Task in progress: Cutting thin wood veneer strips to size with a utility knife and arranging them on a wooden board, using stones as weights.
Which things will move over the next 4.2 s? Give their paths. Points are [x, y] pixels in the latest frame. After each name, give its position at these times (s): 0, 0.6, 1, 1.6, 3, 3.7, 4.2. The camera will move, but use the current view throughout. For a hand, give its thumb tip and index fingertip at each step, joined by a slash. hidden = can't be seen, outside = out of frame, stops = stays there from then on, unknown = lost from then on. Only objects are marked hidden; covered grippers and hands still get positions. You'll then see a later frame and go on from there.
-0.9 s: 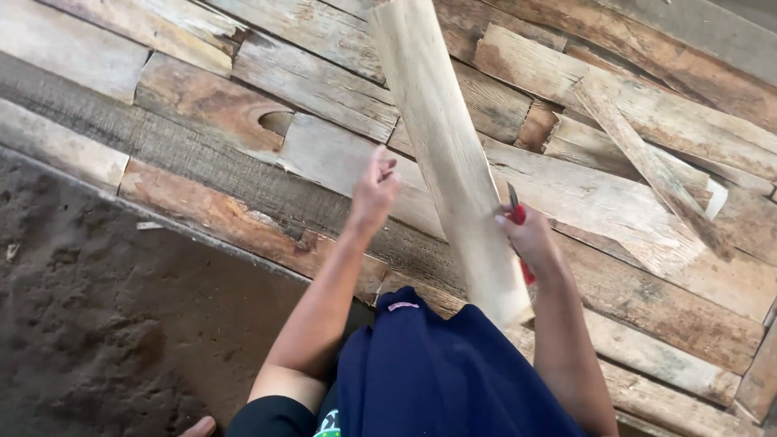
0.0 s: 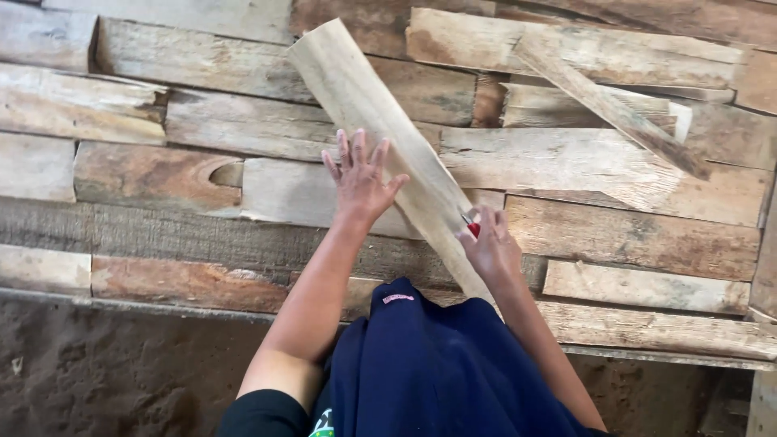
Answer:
pale smooth veneer strip: [398, 160] [618, 97] [603, 135] [579, 120] stops
tan rough-grained veneer strip: [577, 53] [577, 53] [570, 43] outside [223, 155] [402, 193] [409, 174]
red utility knife: [475, 229] [603, 228] [613, 137] outside [520, 225] [531, 294] [521, 284]
left hand: [406, 180]/[387, 143] [414, 74]/[391, 62] [421, 43]/[390, 31] [414, 1]/outside [235, 180]/[226, 171] [360, 173]/[358, 165] [382, 158]/[357, 135]
right hand: [458, 238]/[472, 214] [589, 206]/[598, 203] [603, 132]/[615, 116] outside [488, 226]/[504, 201] [495, 300]/[491, 289] [479, 289]/[482, 282]

